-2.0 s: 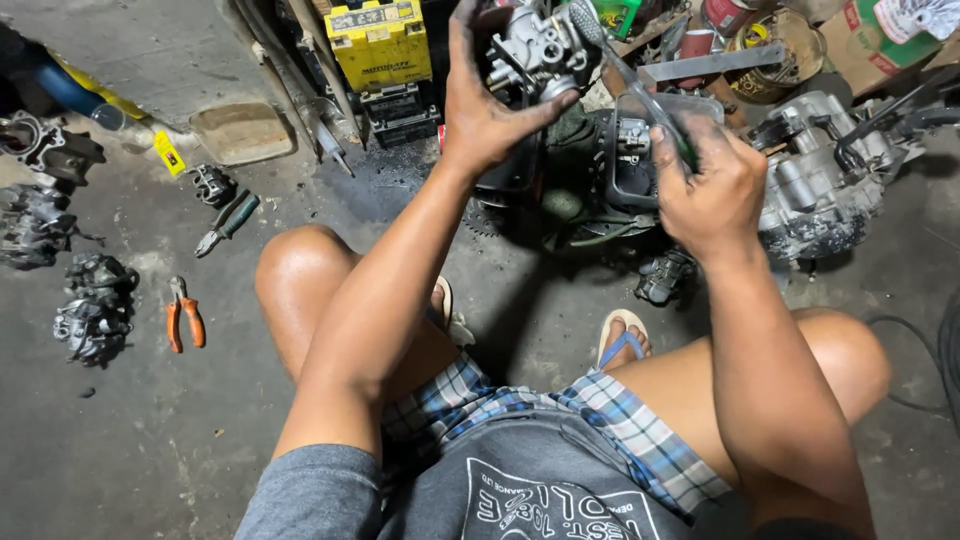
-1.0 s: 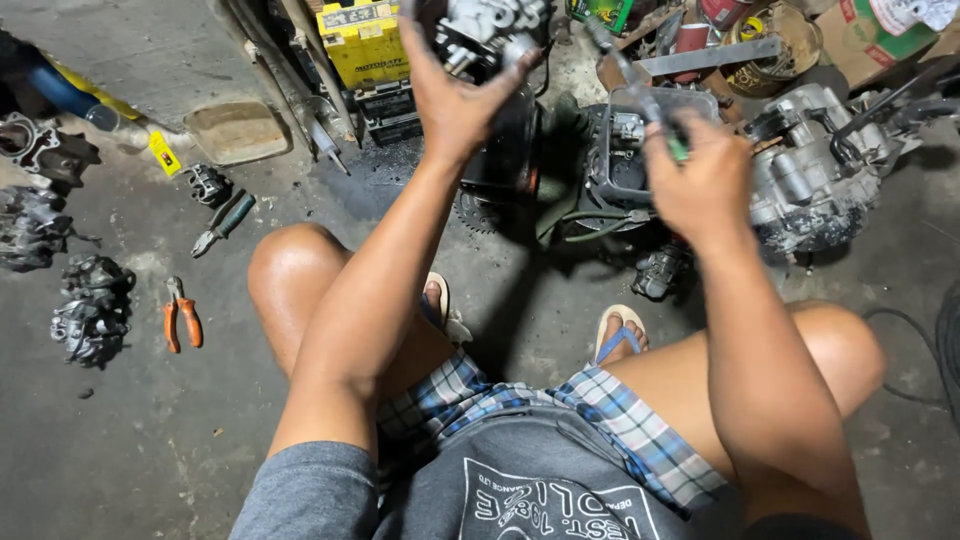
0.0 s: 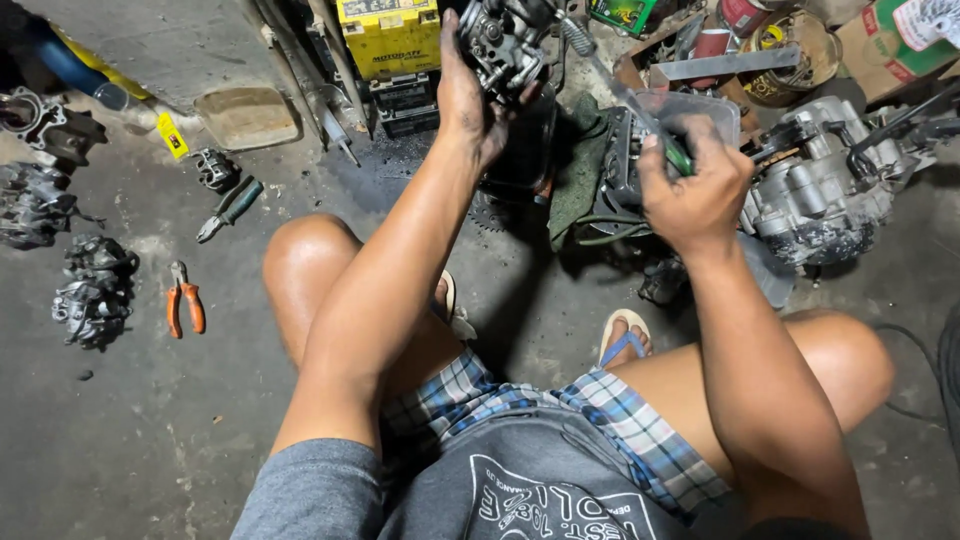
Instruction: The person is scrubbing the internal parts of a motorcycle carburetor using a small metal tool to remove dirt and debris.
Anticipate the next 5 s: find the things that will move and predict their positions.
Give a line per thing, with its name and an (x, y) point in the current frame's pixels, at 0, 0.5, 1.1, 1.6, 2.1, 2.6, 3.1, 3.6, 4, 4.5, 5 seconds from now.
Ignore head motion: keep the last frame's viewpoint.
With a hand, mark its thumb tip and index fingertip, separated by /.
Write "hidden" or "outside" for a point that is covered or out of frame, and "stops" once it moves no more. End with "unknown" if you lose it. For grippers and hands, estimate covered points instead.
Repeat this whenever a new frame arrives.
silver motorcycle carburetor: (504, 45) (534, 68) (534, 66) (538, 73) (541, 78) (540, 74) (535, 69) (501, 55) (496, 50) (507, 58) (517, 65)
green-handled scrubbing brush: (630, 99) (620, 96) (624, 93) (628, 86) (628, 93) (634, 98) (630, 92) (612, 134) (570, 157) (620, 102) (609, 100)
left hand: (445, 19)/(487, 31) (487, 27)/(507, 61) (486, 35)/(542, 56) (493, 43)/(541, 67) (493, 52)/(513, 64) (493, 47)/(530, 66) (487, 43)/(534, 61) (447, 32)/(511, 37) (437, 19)/(523, 17) (451, 30)/(485, 22) (464, 36)/(483, 23)
right hand: (658, 140)/(662, 131) (636, 136)/(656, 118) (650, 127)/(659, 113) (661, 122)/(671, 106) (658, 124)/(667, 112) (664, 129)/(679, 116) (660, 126)/(665, 114) (627, 149)/(646, 130) (588, 169)/(597, 160) (648, 135)/(651, 124) (631, 141)/(636, 126)

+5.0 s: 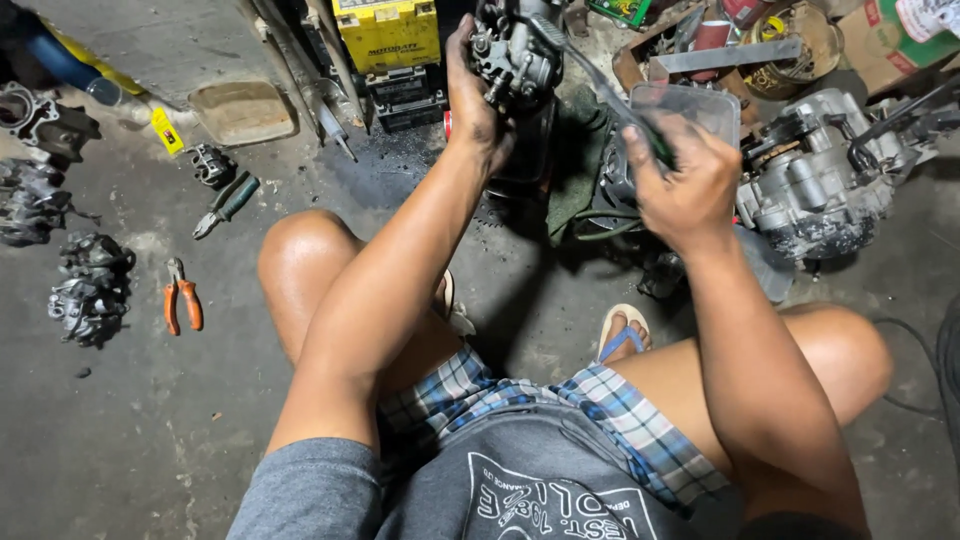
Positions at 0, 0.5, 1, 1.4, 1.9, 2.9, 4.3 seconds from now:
silver motorcycle carburetor: (514, 57) (515, 52) (498, 44) (499, 42) (506, 38) (524, 47) (504, 37)
green-handled scrubbing brush: (607, 93) (606, 94) (605, 97) (607, 106) (626, 105) (623, 89) (550, 173)
left hand: (460, 28)/(479, 15) (463, 22)/(507, 25) (435, 34)/(453, 17) (438, 28)/(451, 10) (450, 26)/(459, 9) (470, 24)/(501, 21) (451, 12)/(485, 20)
right hand: (630, 135)/(635, 119) (629, 135)/(632, 128) (631, 137)/(638, 123) (635, 145)/(647, 127) (643, 142)/(653, 129) (647, 134)/(653, 126) (568, 202)/(577, 184)

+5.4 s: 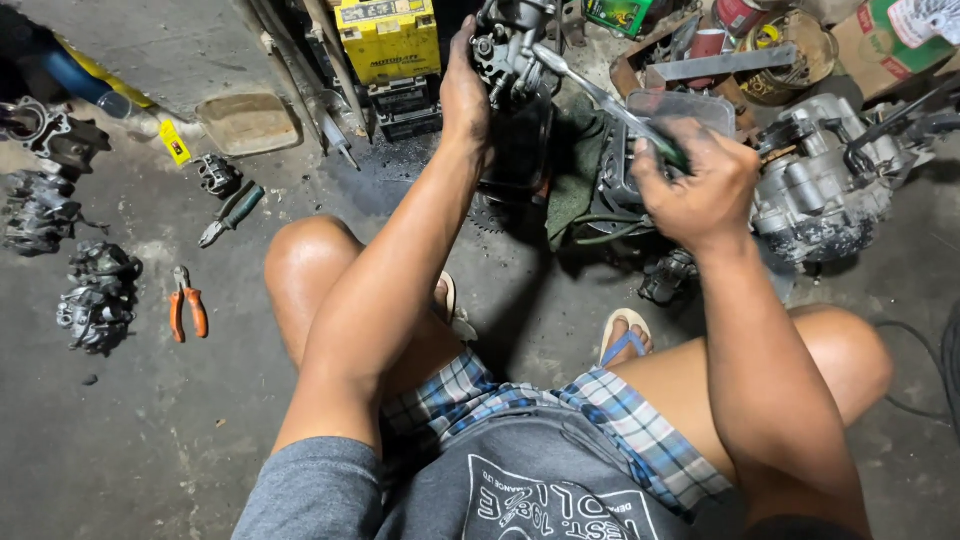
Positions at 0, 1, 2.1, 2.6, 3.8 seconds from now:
silver motorcycle carburetor: (513, 52) (488, 42) (502, 48) (503, 44) (551, 48)
green-handled scrubbing brush: (614, 106) (595, 152) (602, 128) (589, 112) (608, 122)
left hand: (461, 29)/(472, 20) (431, 9)/(472, 11) (444, 22)/outside (463, 24)/(476, 16) (500, 35)/(528, 13)
right hand: (642, 143)/(655, 125) (607, 165)/(620, 156) (626, 163)/(633, 151) (613, 157)/(622, 139) (632, 163)/(639, 150)

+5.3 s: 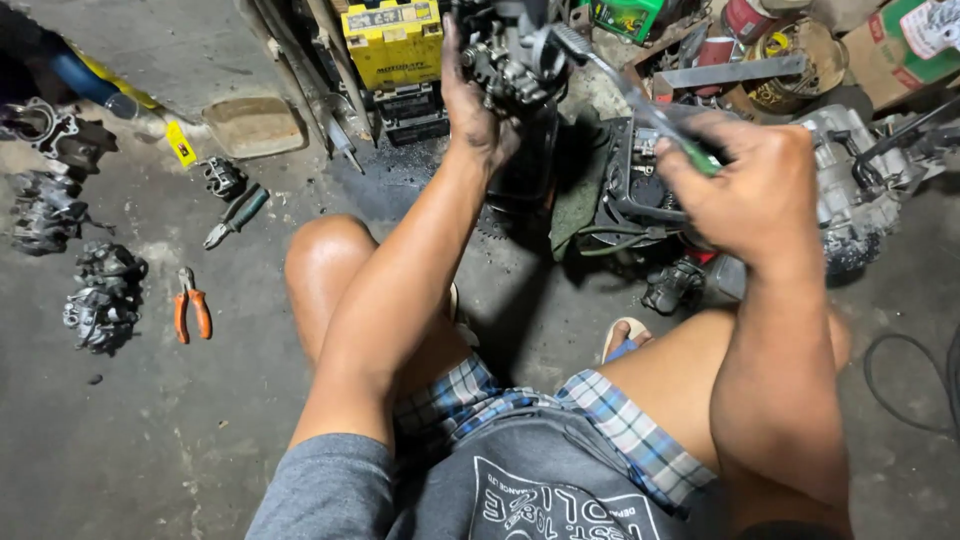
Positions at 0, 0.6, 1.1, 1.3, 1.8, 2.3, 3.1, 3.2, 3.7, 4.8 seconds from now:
silver motorcycle carburetor: (510, 54) (494, 46) (485, 42) (486, 39) (496, 43) (489, 40) (489, 38) (500, 45) (528, 55) (552, 52)
green-handled scrubbing brush: (639, 102) (551, 193) (601, 118) (610, 127) (579, 133) (585, 150) (618, 96) (605, 107) (622, 140) (651, 116)
left hand: (446, 37)/(480, 9) (436, 41)/(521, 12) (408, 49)/(422, 34) (410, 50)/(419, 49) (426, 42)/(428, 23) (413, 37)/(423, 37) (390, 47)/(397, 24) (404, 37)/(406, 11) (456, 45)/(464, 2) (498, 15)/(526, 28)
right hand: (668, 147)/(676, 119) (551, 204)/(564, 196) (621, 155)/(624, 138) (636, 165)/(634, 161) (600, 173)/(613, 147) (607, 175)/(613, 162) (635, 146)/(631, 142) (628, 153)/(635, 136) (618, 183)/(643, 159) (676, 136)/(671, 136)

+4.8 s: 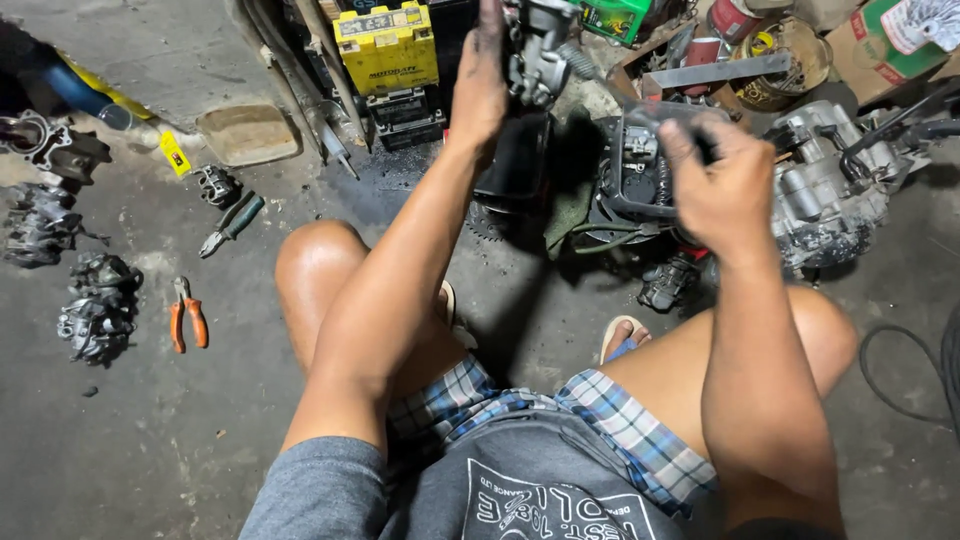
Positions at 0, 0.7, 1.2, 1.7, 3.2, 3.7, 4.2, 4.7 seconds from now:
silver motorcycle carburetor: (538, 48) (499, 36) (485, 33) (522, 35) (536, 70) stops
green-handled scrubbing brush: (638, 108) (584, 148) (567, 156) (681, 84) (623, 128) (642, 129) (664, 102) (650, 111)
left hand: (484, 11)/(513, 26) (415, 19)/(428, 11) (420, 19)/(466, 13) (503, 35)/outside (539, 108)/outside (535, 86)/outside (504, 56)/outside (511, 66)/outside
right hand: (663, 126)/(658, 127) (595, 176)/(607, 167) (578, 167)/(591, 158) (705, 110)/(713, 105) (643, 132)/(668, 129) (661, 155)/(663, 166) (697, 140)/(707, 140) (674, 138)/(692, 120)

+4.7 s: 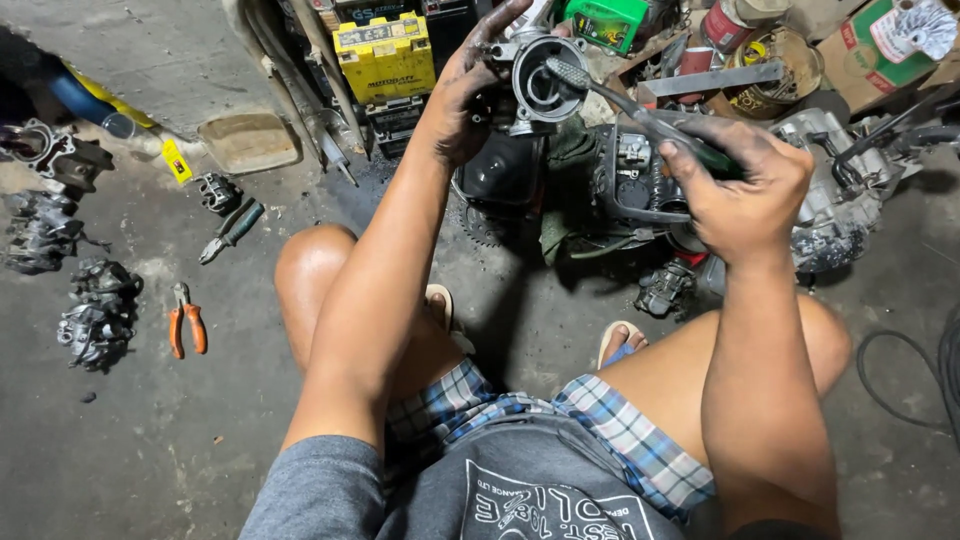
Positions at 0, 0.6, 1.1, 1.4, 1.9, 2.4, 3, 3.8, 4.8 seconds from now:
silver motorcycle carburetor: (537, 78) (539, 93) (536, 98) (546, 114) (545, 101) (552, 96) (536, 73) (513, 57) (508, 80)
green-handled scrubbing brush: (645, 116) (637, 148) (673, 108) (635, 134) (682, 100) (648, 131) (616, 140) (551, 199) (620, 144)
left hand: (509, 71)/(524, 6) (542, 91)/(524, 14) (515, 69)/(513, 67) (532, 87)/(548, 49) (522, 75)/(536, 40) (528, 82)/(537, 28) (541, 71)/outside (485, 69)/outside (506, 105)/(473, 11)
right hand: (668, 142)/(685, 124) (660, 169)/(671, 151) (693, 131)/(701, 117) (658, 153)/(668, 133) (703, 132)/(718, 119) (667, 153)/(680, 133) (635, 166)/(644, 153) (555, 215)/(585, 220) (642, 163)/(655, 144)

